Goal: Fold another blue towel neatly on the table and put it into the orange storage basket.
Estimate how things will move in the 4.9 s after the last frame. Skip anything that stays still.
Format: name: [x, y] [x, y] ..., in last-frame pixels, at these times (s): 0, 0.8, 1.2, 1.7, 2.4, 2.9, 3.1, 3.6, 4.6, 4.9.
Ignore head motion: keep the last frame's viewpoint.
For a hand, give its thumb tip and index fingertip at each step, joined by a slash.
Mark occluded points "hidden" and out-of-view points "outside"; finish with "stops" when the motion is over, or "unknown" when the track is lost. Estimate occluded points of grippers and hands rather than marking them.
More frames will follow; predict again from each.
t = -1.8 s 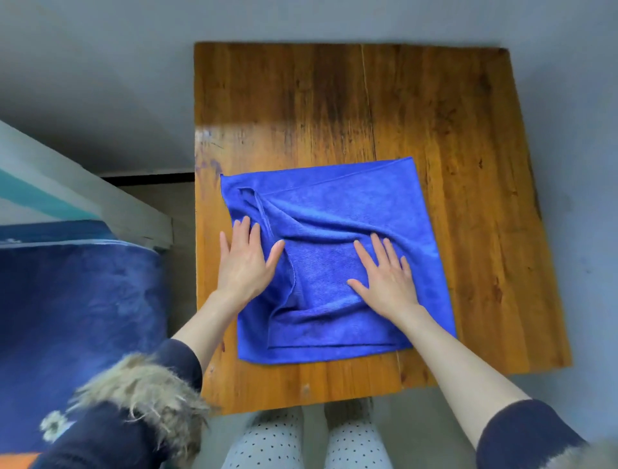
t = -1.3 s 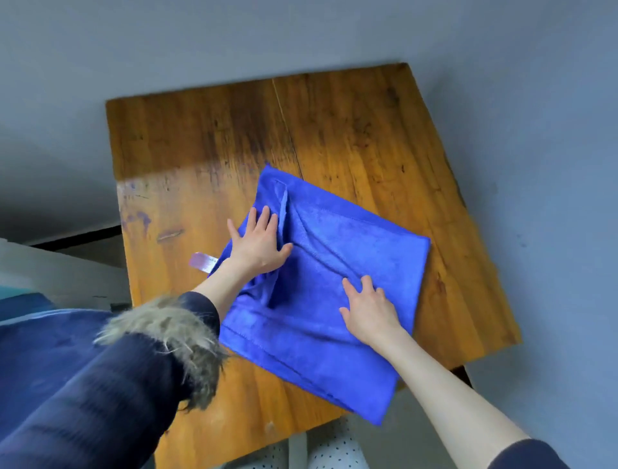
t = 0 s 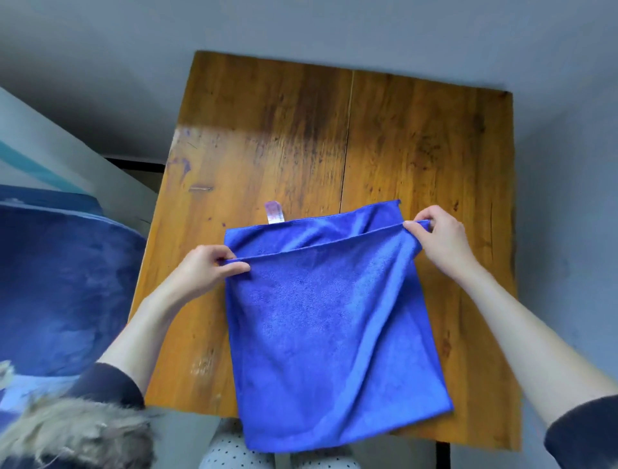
blue towel: [328, 329] [330, 317] [331, 315] [329, 304] [404, 83] [373, 193] [364, 197] [410, 48] [343, 294] [340, 288]
left hand: [248, 265]/[235, 273] [247, 232]/[243, 232] [252, 229]/[246, 232] [217, 209]/[220, 214] outside outside [72, 3]/outside outside [243, 241]/[244, 249] [254, 230]/[257, 232]
right hand: [405, 221]/[412, 225] [392, 203]/[391, 203] [379, 212]/[385, 211] [430, 189]/[431, 193] unknown

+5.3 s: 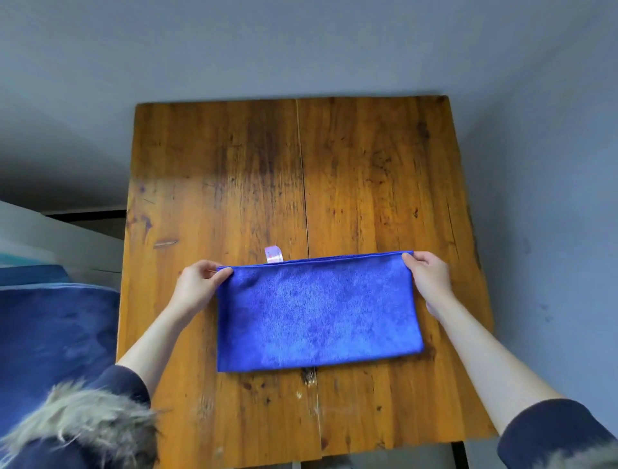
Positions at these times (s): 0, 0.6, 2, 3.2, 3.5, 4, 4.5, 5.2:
blue towel: [319, 312] [319, 315] [319, 314] [318, 312] [318, 312] [323, 310] [288, 270] [344, 271]
left hand: [228, 267]/[226, 271] [220, 276]/[224, 286] [220, 324]/[209, 320] [280, 338]/[279, 306] [217, 323]/[213, 312] [226, 314]/[220, 316] [198, 262]/[195, 255] [339, 256]/[343, 251]
right hand: [403, 255]/[403, 254] [417, 270]/[408, 282] [415, 310]/[409, 319] [327, 326]/[332, 294] [343, 326]/[353, 295] [295, 328]/[304, 297] [289, 298]/[298, 263] [379, 297]/[377, 282]

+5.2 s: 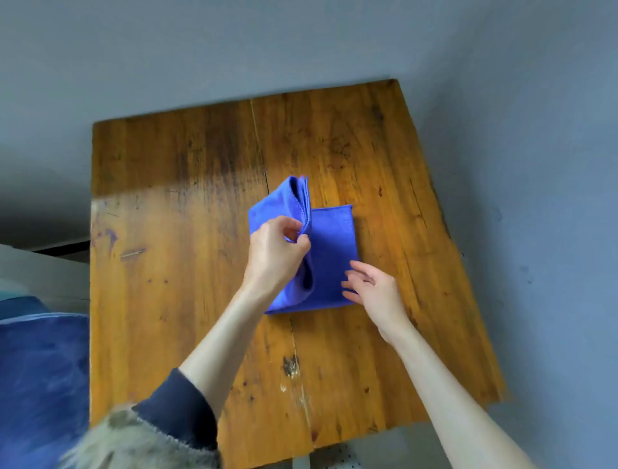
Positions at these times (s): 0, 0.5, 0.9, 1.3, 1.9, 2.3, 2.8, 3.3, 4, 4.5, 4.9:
blue towel: [307, 251] [308, 257] [310, 257] [309, 258] [308, 259] [308, 259] [308, 258] [308, 266] [192, 358] outside outside
left hand: [299, 236]/[303, 231] [342, 252]/[341, 248] [299, 258]/[298, 239] [314, 267]/[307, 240] [294, 246]/[298, 226] [301, 244]/[300, 217] [267, 252]/[259, 247] [271, 260]/[260, 258] [143, 382]/[129, 362] outside outside
right hand: [351, 276]/[349, 263] [364, 279]/[354, 280] [349, 261]/[352, 268] [347, 253]/[352, 261] [328, 250]/[324, 223] [322, 240]/[329, 212] [350, 249]/[360, 247] [341, 256]/[348, 261] [233, 311]/[228, 296] outside outside

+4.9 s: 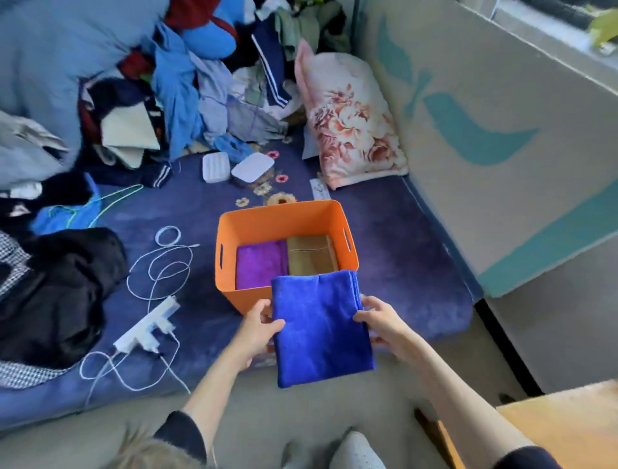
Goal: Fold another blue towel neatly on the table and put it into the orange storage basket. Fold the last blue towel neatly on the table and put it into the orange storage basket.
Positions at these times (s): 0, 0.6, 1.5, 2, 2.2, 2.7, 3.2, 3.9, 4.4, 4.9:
blue towel: [322, 328] [280, 245] [262, 255] [262, 260] stops
left hand: [282, 322]/[281, 306] [253, 248]/[249, 240] [257, 281]/[255, 243] [258, 287]/[255, 246] [259, 277]/[256, 247] [277, 211]/[277, 203] [354, 221]/[365, 212] outside unknown
right hand: [355, 318]/[350, 308] [302, 243]/[300, 239] [281, 272]/[276, 247] [274, 277]/[271, 246] [274, 268]/[272, 245] [312, 208]/[321, 195] [392, 233]/[417, 222] outside unknown

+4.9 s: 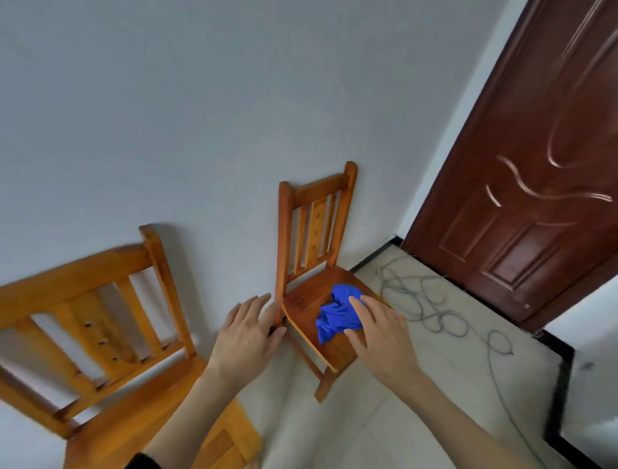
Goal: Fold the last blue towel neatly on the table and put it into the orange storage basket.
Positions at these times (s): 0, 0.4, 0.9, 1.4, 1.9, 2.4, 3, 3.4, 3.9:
blue towel: [339, 311] [339, 311] [339, 311] [339, 311] [341, 296] [349, 259] [287, 257] outside hidden
left hand: [285, 322]/[282, 292] [352, 287]/[350, 267] [358, 291]/[353, 280] [330, 306]/[329, 298] [339, 283]/[340, 282] [317, 229]/[321, 229] [194, 281]/[204, 272] outside unknown
right hand: [349, 341]/[354, 308] [395, 294]/[400, 273] [388, 292]/[387, 281] [352, 304]/[345, 293] [343, 296]/[338, 293] [351, 252]/[353, 251] [307, 235]/[313, 238] [118, 446]/[135, 441] unknown

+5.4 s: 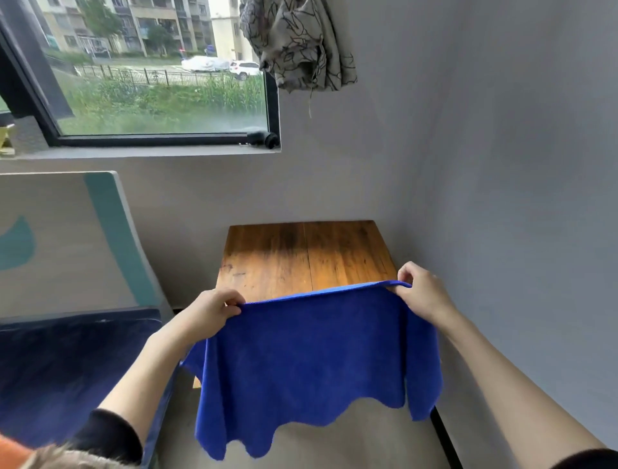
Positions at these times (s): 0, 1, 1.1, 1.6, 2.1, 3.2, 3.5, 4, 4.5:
blue towel: [314, 356] [312, 278] [312, 280] [303, 296] [302, 297] [292, 296] [292, 296] [299, 299] [310, 296]
left hand: [236, 306]/[243, 309] [265, 234]/[268, 236] [264, 239]/[269, 241] [235, 274]/[239, 270] [236, 262]/[238, 262] [270, 278]/[270, 268] [309, 292]/[310, 283] [344, 299]/[341, 287] [366, 299]/[363, 288]
right hand: [391, 285]/[401, 286] [362, 231]/[363, 233] [353, 235]/[354, 233] [288, 273]/[293, 265] [282, 287]/[288, 281] [291, 283]/[297, 277] [336, 285]/[343, 279] [386, 283]/[382, 273] [394, 292]/[401, 295]

